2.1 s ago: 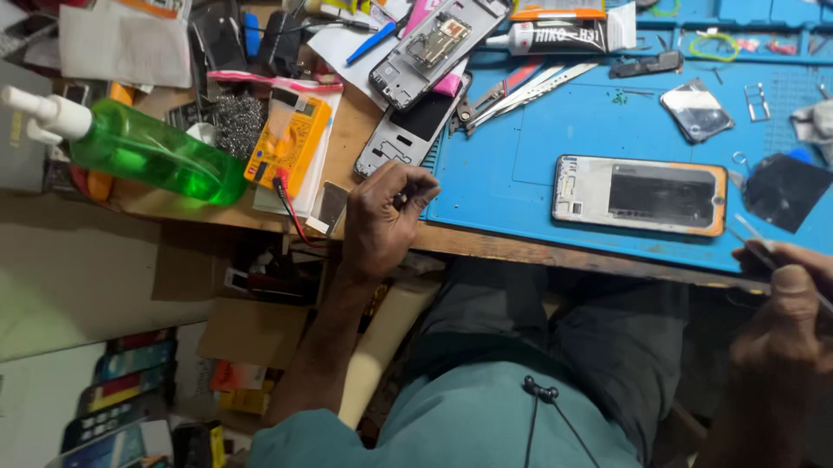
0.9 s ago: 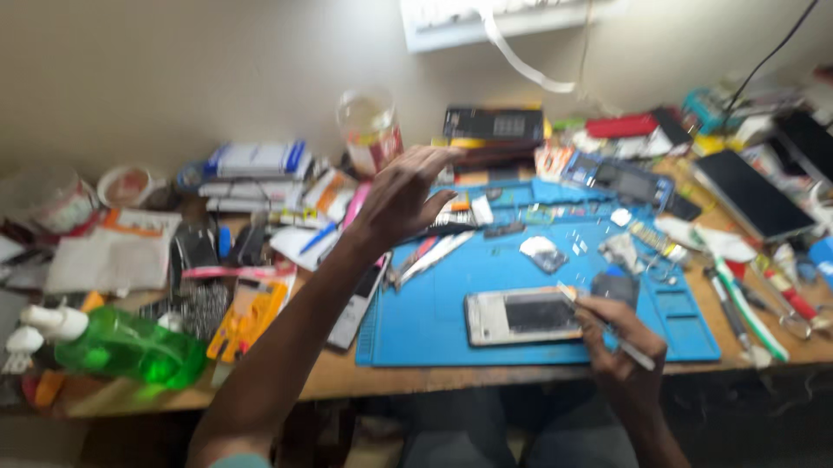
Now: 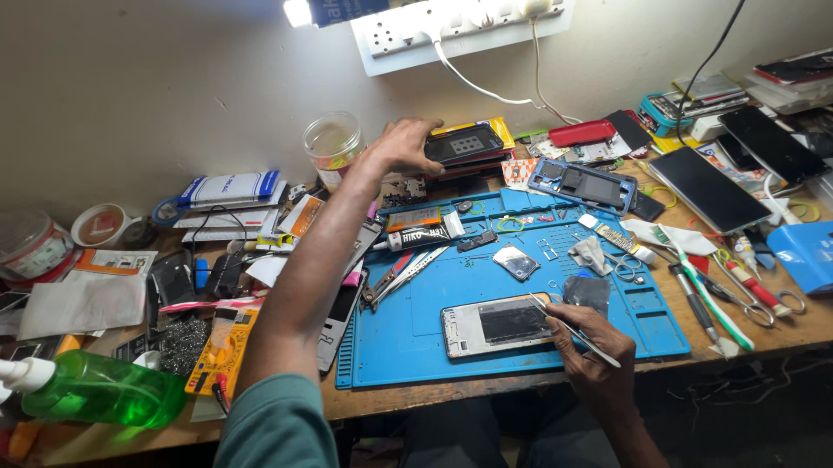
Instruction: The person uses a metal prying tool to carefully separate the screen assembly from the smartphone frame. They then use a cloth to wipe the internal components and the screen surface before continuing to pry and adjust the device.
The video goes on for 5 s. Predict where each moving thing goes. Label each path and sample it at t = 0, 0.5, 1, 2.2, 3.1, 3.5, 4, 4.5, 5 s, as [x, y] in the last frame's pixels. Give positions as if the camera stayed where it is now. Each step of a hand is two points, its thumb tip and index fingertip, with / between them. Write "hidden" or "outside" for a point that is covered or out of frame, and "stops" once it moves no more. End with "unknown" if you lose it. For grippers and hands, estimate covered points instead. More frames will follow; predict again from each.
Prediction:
metal tweezers: [577, 333] [578, 335] [608, 322] [595, 318] hidden hidden [516, 353] [504, 365] [513, 370]
black POCO back cover: [465, 146] [472, 170] [502, 190] [466, 132] [464, 142] stops
left hand: [455, 175]/[457, 112] [436, 154]/[486, 167] [461, 176]/[514, 186] [456, 162]/[452, 151] [501, 337]/[525, 297] [436, 356]/[421, 307] [467, 375]/[431, 288] [461, 372]/[429, 287] [437, 370]/[432, 292]
right hand: [549, 323]/[550, 308] [550, 322]/[551, 306] [589, 317]/[585, 283] [562, 319]/[572, 294] [624, 415]/[547, 376] [753, 397]/[698, 366] [496, 349]/[490, 332] [484, 359]/[475, 345] [487, 365]/[481, 350]

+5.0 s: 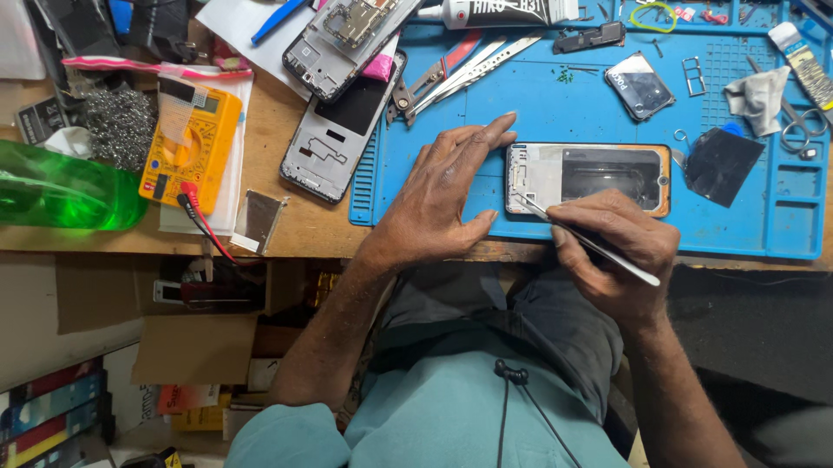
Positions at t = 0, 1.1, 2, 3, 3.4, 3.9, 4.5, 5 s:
metal tweezers: [592, 243] [575, 241] [574, 238] [579, 236] [578, 237] [575, 213] [656, 214] [648, 211]
left hand: [481, 218]/[508, 113] [486, 216]/[502, 118] [488, 214]/[496, 115] [487, 215]/[496, 115] [485, 214]/[493, 116] [488, 209]/[491, 112] [503, 185]/[528, 101] outside
right hand: [555, 227]/[555, 210] [540, 227]/[541, 209] [541, 230]/[540, 212] [545, 232]/[543, 211] [545, 231]/[542, 213] [541, 221]/[533, 203] [626, 198]/[635, 179] [621, 191]/[630, 175]

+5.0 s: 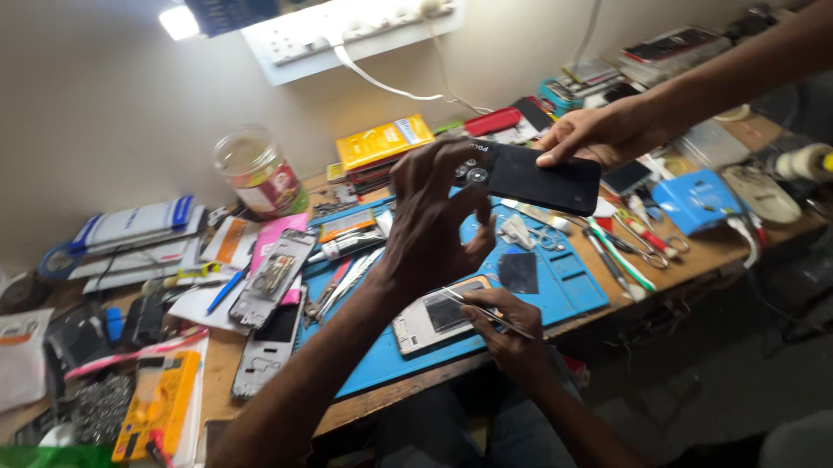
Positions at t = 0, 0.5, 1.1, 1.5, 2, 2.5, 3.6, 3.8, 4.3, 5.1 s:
metal tweezers: [489, 315] [481, 316] [541, 296] [585, 281] [521, 266] [501, 249] [479, 237] [449, 226] [451, 225] [457, 258]
black POCO back cover: [531, 177] [555, 199] [578, 225] [497, 255] [439, 265] [429, 261] [377, 235] [392, 233] [389, 235] [398, 214]
black phone midframe: hidden hidden hidden hidden hidden [403, 288] [345, 308] stops
left hand: [486, 226]/[472, 218] [527, 205]/[522, 199] [526, 262]/[556, 187] [468, 298]/[476, 222] [426, 308]/[423, 239] [421, 297]/[418, 239] [365, 229]/[369, 217] [377, 229]/[378, 220] [378, 229]/[381, 218] [401, 234]/[393, 211]
right hand: [467, 309]/[467, 298] [460, 313]/[461, 300] [565, 295]/[545, 276] [562, 272]/[556, 246] [498, 267]/[498, 239] [486, 262]/[483, 226] [456, 260]/[460, 233] [419, 241]/[430, 232] [416, 227]/[426, 206] [443, 271]/[436, 255]

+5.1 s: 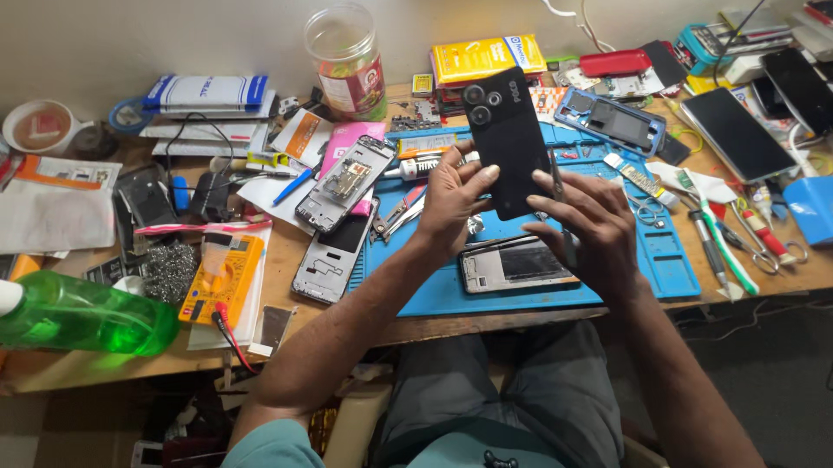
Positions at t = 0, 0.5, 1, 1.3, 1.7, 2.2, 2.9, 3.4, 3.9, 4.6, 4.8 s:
metal tweezers: [562, 208] [562, 212] [550, 157] [542, 192] [531, 184] [534, 191] [559, 199] [607, 185] [624, 243] [666, 253] [663, 283]
black POCO back cover: [509, 143] [512, 150] [505, 146] [486, 210] [489, 218] [484, 222] [499, 214] [501, 192] [488, 71] hidden hidden
black phone midframe: [505, 231] [505, 231] [505, 231] [505, 231] [505, 231] [456, 250] [510, 251] [521, 205] [518, 68] hidden hidden
left hand: [496, 168]/[488, 141] [495, 173]/[491, 146] [497, 166]/[487, 142] [416, 238]/[397, 201] [432, 274]/[411, 214] [437, 264]/[422, 209] [451, 251]/[443, 193] [425, 193]/[437, 200] [443, 37]/[454, 51] [513, 290]/[524, 225] [523, 299]/[542, 240]
right hand: [540, 218]/[540, 199] [543, 207]/[547, 188] [499, 206]/[527, 162] [537, 244]/[516, 194] [541, 237]/[506, 195] [532, 242]/[503, 205] [551, 254]/[534, 203] [560, 175]/[558, 171] [600, 230]/[600, 218] [655, 240]/[652, 216] [651, 264]/[644, 247]

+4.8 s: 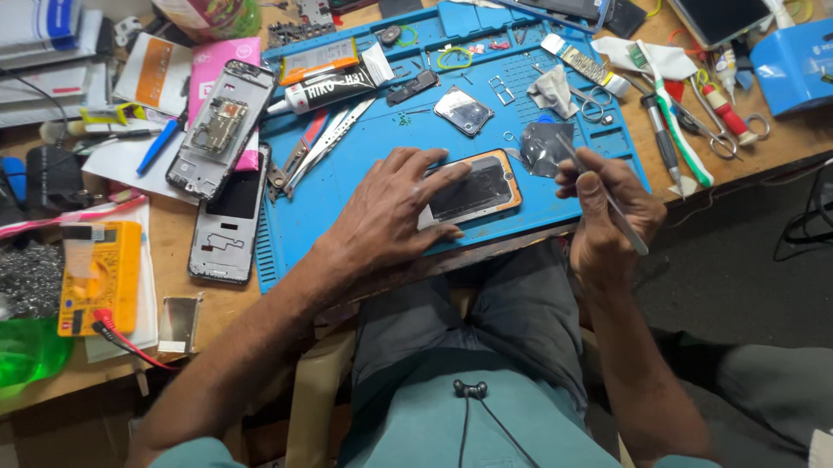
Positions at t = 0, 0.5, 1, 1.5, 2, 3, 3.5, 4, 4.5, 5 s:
metal tweezers: [603, 195] [549, 230] [547, 231] [548, 231] [539, 223] [538, 220] [534, 218] [531, 219] [537, 220] [531, 215]
silver phone frame with orange edge: [458, 192] [441, 199] [445, 206] stops
left hand: [454, 237]/[466, 165] [437, 235]/[463, 181] [444, 244]/[464, 184] [449, 251]/[461, 183] [454, 256]/[461, 185] [450, 251]/[462, 182] [449, 252]/[461, 182] [447, 249]/[460, 182] [449, 250]/[461, 185] [450, 244]/[454, 195]
right hand: [589, 175]/[582, 154] [521, 215]/[526, 193] [515, 210]/[514, 199] [513, 208]/[512, 198] [508, 202]/[507, 191] [506, 201]/[507, 189] [503, 200]/[504, 187] stops

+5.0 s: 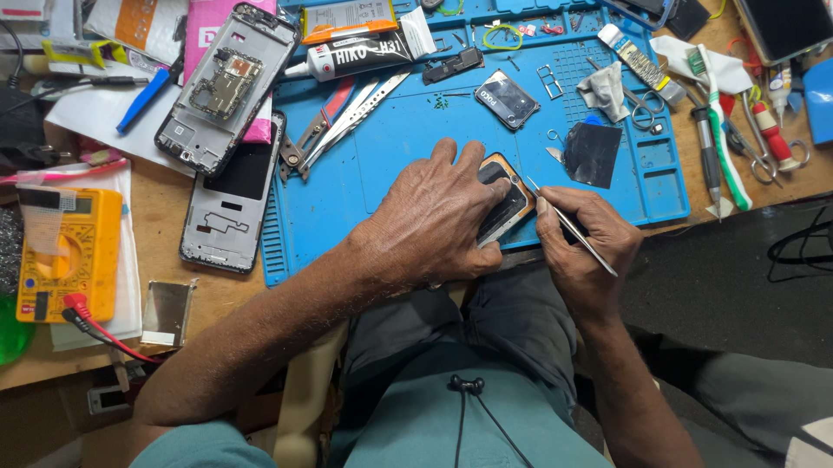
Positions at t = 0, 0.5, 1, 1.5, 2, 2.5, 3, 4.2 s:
metal tweezers: [573, 227] [575, 231] [574, 230] [566, 225] [559, 218] [573, 217] [583, 313] [567, 201]
left hand: [482, 249]/[490, 195] [483, 249]/[490, 195] [481, 249]/[488, 197] [482, 250]/[490, 195] [484, 253]/[491, 194] [483, 254]/[496, 191] [485, 264]/[503, 227] [484, 232]/[493, 178]
right hand: [541, 203]/[545, 190] [544, 206]/[548, 193] [544, 206]/[547, 193] [534, 201]/[540, 187] [527, 196]/[533, 179] [543, 194]/[549, 177] [546, 281]/[551, 267] [533, 177]/[538, 158]

